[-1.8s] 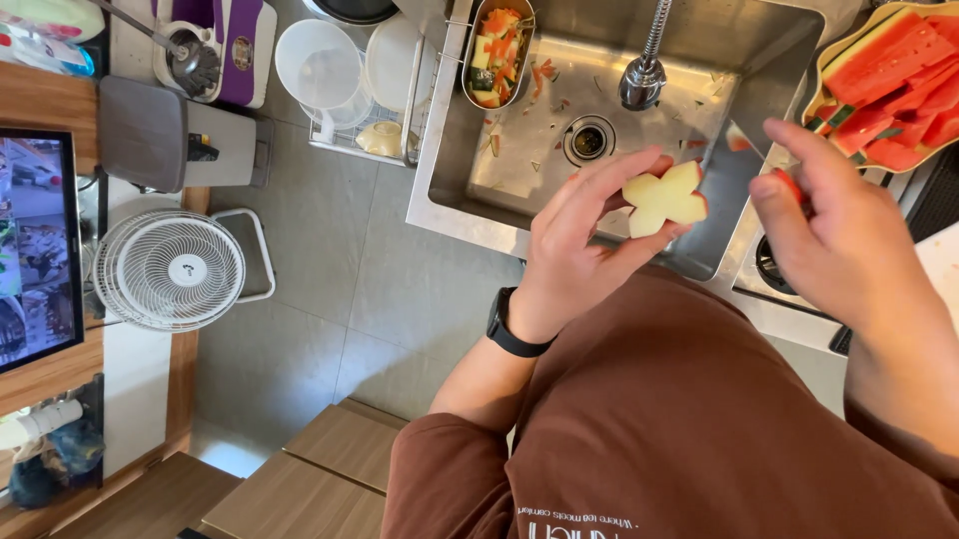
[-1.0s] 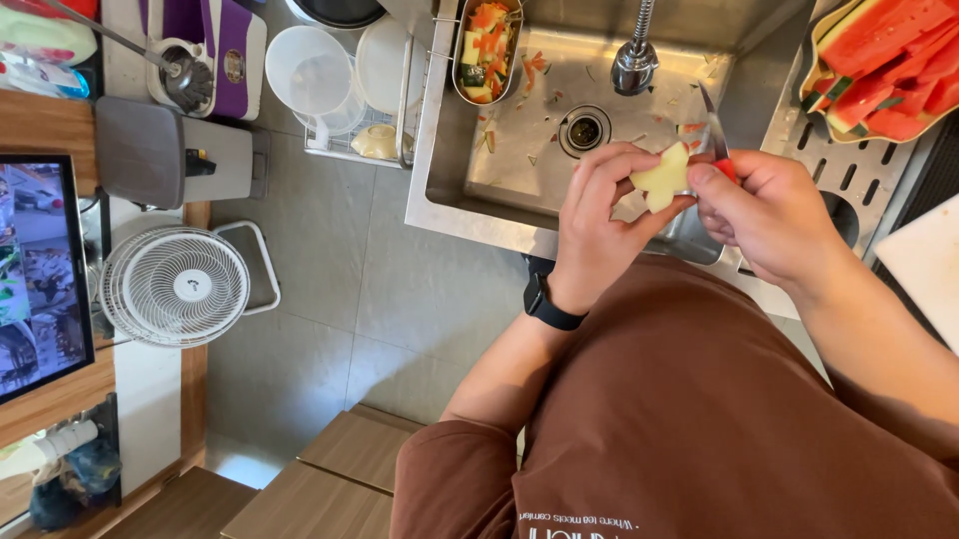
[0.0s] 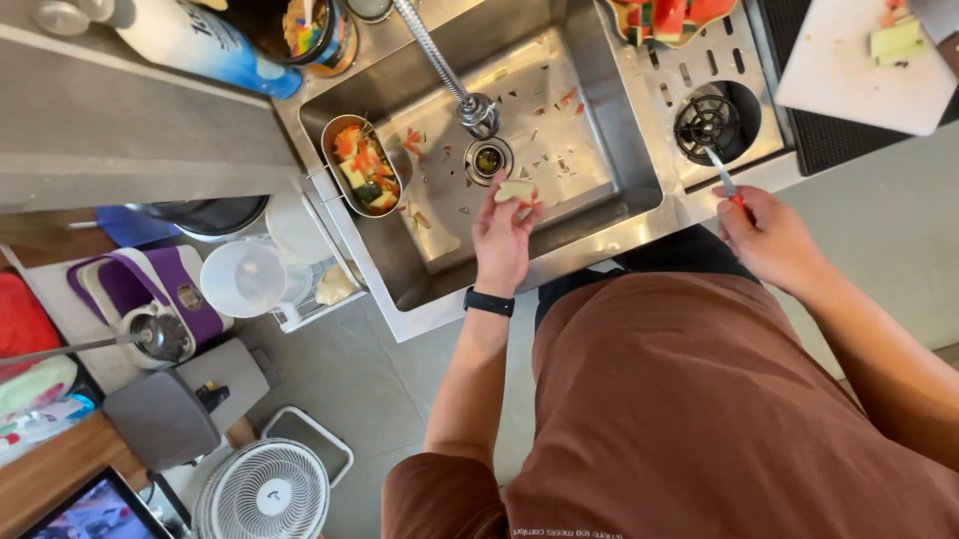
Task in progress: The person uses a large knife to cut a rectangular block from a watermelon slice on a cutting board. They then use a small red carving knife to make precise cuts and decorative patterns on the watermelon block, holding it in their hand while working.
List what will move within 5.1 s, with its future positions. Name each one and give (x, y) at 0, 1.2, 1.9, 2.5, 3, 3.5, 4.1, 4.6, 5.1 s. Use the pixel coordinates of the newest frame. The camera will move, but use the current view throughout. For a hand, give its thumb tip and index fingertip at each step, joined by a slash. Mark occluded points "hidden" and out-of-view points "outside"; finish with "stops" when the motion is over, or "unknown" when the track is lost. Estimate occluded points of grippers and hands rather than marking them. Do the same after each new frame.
flower-shaped watermelon rind piece: (515, 192) (902, 148) (910, 131) stops
small red carving knife: (733, 193) outside outside outside outside stops
left hand: (515, 200)/(505, 173) (895, 163)/(909, 122) (913, 158)/(909, 102) (902, 150)/(916, 110) (896, 151)/(913, 110) (895, 153)/(908, 113) (906, 149)/(913, 111) stops
right hand: (725, 203)/(715, 201) outside outside (955, 132)/outside (942, 136)/(949, 138) (942, 133)/(946, 137) (944, 132)/(948, 138) (946, 134)/(955, 138) (953, 129)/outside

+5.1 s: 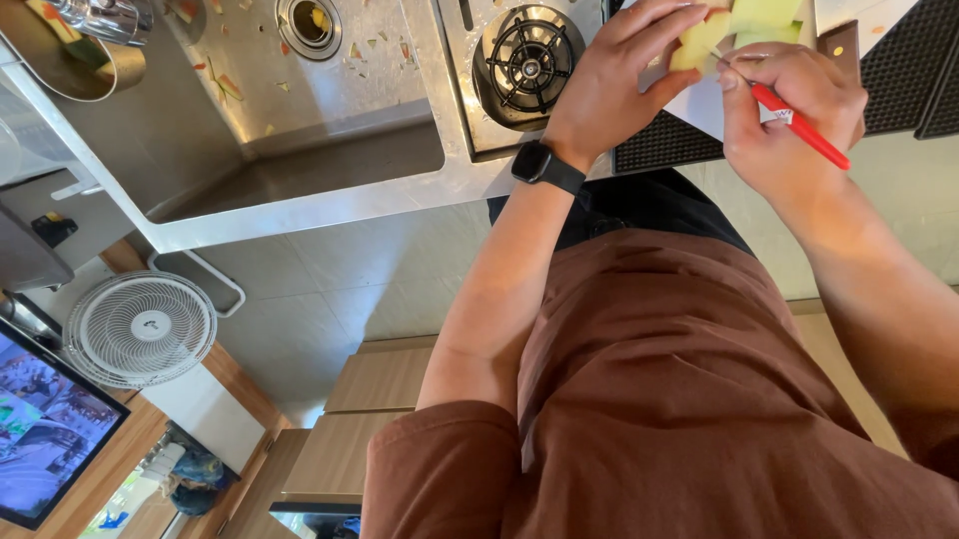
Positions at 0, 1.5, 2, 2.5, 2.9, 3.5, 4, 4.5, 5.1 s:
small red carving knife: (779, 108) (783, 125) (761, 127) (750, 124) (753, 124) (765, 126) (774, 127) (779, 127) (844, 119)
left hand: (698, 68)/(706, 7) (705, 70)/(701, 12) (704, 76)/(698, 14) (702, 68)/(697, 14) (700, 71)/(701, 12) (702, 68)/(698, 13) (698, 68)/(700, 9) (696, 68)/(698, 13) (666, 57)/outside
right hand: (729, 60)/(734, 77) (740, 73)/(738, 81) (728, 75)/(733, 79) (718, 70)/(721, 78) (718, 74)/(727, 80) (730, 77)/(735, 87) (733, 84)/(737, 94) (746, 90)/(741, 102) (773, 73)/(781, 82)

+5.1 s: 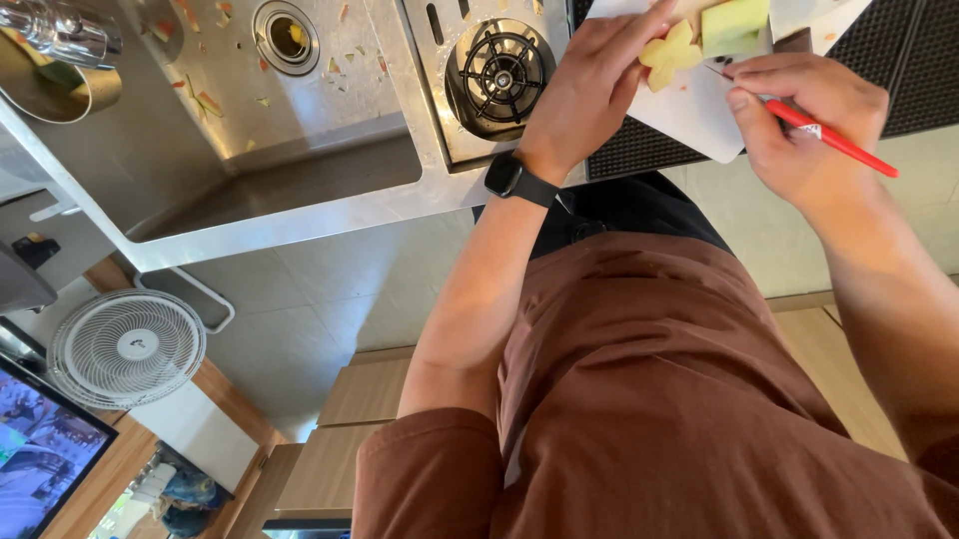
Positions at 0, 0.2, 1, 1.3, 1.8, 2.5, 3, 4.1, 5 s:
small red carving knife: (800, 123) (788, 108) (753, 120) (741, 124) (740, 125) (749, 129) (752, 128) (795, 131) (757, 122)
left hand: (633, 66)/(669, 2) (679, 102)/(674, 9) (677, 93)/(675, 31) (674, 87)/(676, 32) (670, 84)/(675, 33) (669, 86)/(673, 32) (670, 88)/(675, 33) (668, 90)/(677, 30) (664, 77)/(686, 26)
right hand: (732, 80)/(740, 89) (722, 70)/(727, 74) (699, 77)/(704, 82) (695, 75)/(699, 84) (693, 80)/(701, 90) (700, 84)/(706, 100) (704, 91)/(708, 104) (730, 102)/(735, 105) (701, 80)/(702, 88)

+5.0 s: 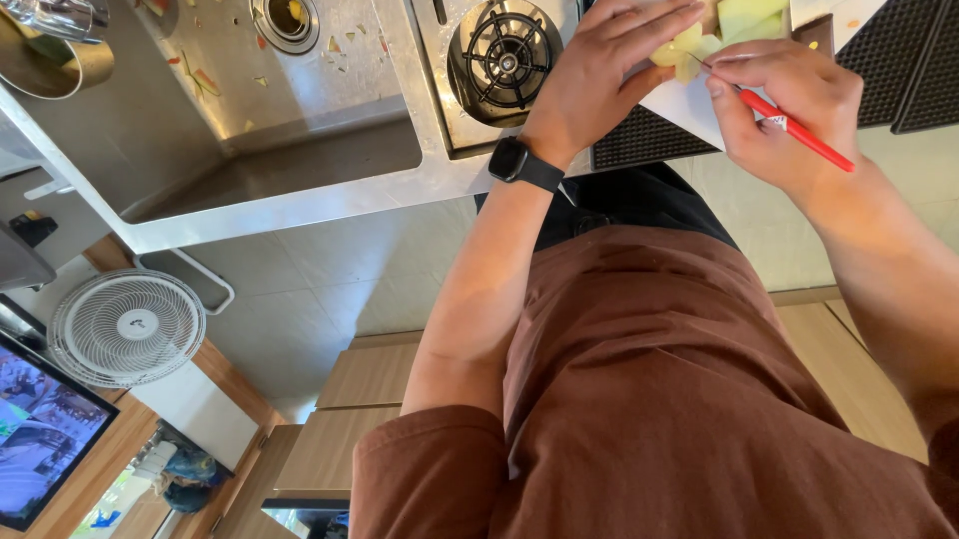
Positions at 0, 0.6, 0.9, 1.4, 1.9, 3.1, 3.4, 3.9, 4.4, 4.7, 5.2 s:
small red carving knife: (772, 115) (762, 119) (767, 121) (769, 127) (766, 129) (760, 131) (765, 132) (808, 151) (779, 125) (772, 124) (752, 131)
left hand: (675, 65)/(701, 11) (673, 64)/(699, 9) (678, 60)/(701, 6) (679, 60)/(699, 8) (688, 62)/(701, 12) (692, 64)/(702, 17) (690, 63)/(700, 19) (673, 59)/(710, 1) (691, 79)/(704, 21) (683, 74)/(714, 16) (698, 81)/(713, 16)
right hand: (714, 69)/(716, 77) (716, 69)/(721, 84) (720, 71)/(727, 81) (731, 71)/(739, 90) (733, 75)/(733, 88) (735, 78)/(734, 86) (736, 79)/(736, 88) (770, 93)/(775, 102) (731, 73)/(737, 79) (727, 74)/(730, 84) (720, 78)/(725, 84)

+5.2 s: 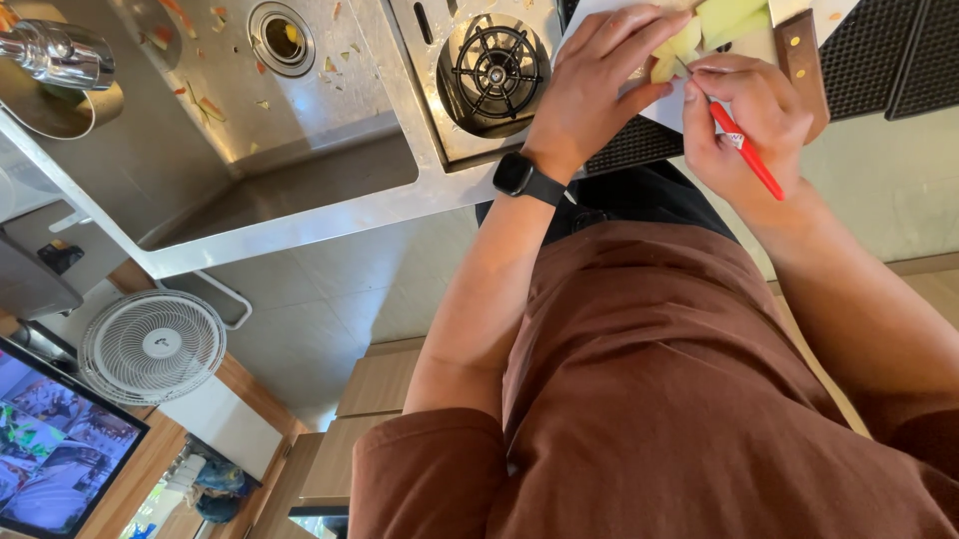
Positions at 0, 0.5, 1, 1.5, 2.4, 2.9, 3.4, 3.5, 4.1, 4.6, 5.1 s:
small red carving knife: (730, 129) (730, 134) (737, 134) (748, 130) (773, 120) (779, 128) (777, 112) (776, 114) (754, 121) stops
right hand: (694, 79)/(700, 85) (696, 83)/(703, 93) (697, 88)/(704, 105) (702, 90)/(714, 106) (711, 100)/(715, 96) (717, 103)/(726, 104) (710, 73)/(714, 83) (708, 74)/(712, 84) (699, 77)/(699, 85) (704, 77)/(710, 94) (714, 77)/(721, 94)

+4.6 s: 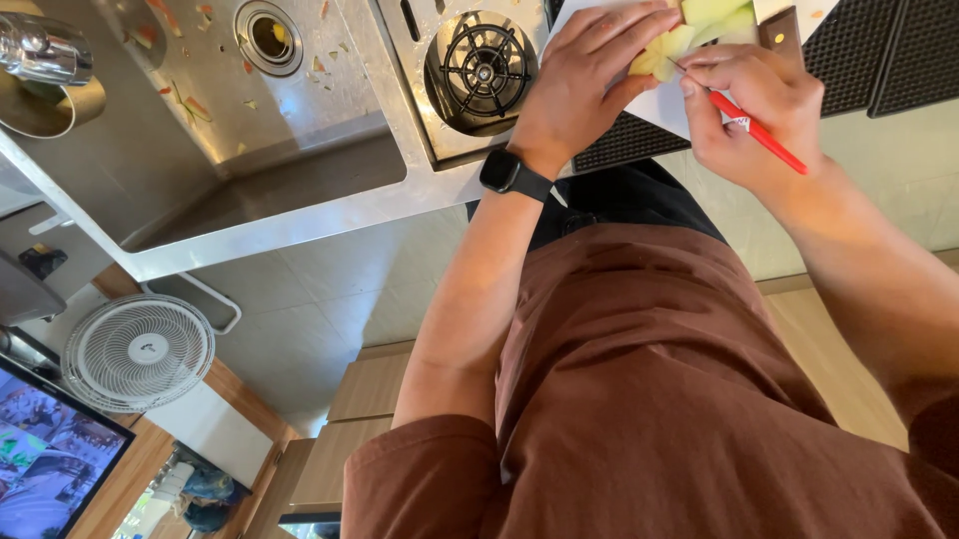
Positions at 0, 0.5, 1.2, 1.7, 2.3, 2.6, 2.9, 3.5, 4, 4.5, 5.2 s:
small red carving knife: (739, 118) (741, 118) (734, 131) (731, 138) (735, 143) (793, 150) (771, 138) (736, 135) (724, 137) (725, 140) (745, 142)
left hand: (664, 72)/(677, 17) (667, 74)/(678, 16) (667, 74)/(678, 15) (670, 74)/(677, 18) (671, 76)/(675, 20) (636, 59)/(682, 1) (658, 99)/(686, 16) (667, 90)/(682, 37) (667, 87)/(684, 39) (668, 88)/(683, 42) (674, 91)/(680, 41)
right hand: (687, 72)/(693, 89) (697, 72)/(704, 89) (696, 80)/(698, 91) (697, 85)/(693, 94) (699, 93)/(697, 99) (748, 97)/(759, 106) (724, 85)/(730, 96) (700, 83)/(707, 93) (695, 84)/(701, 98) (697, 94)/(701, 102) (705, 96)/(708, 108)

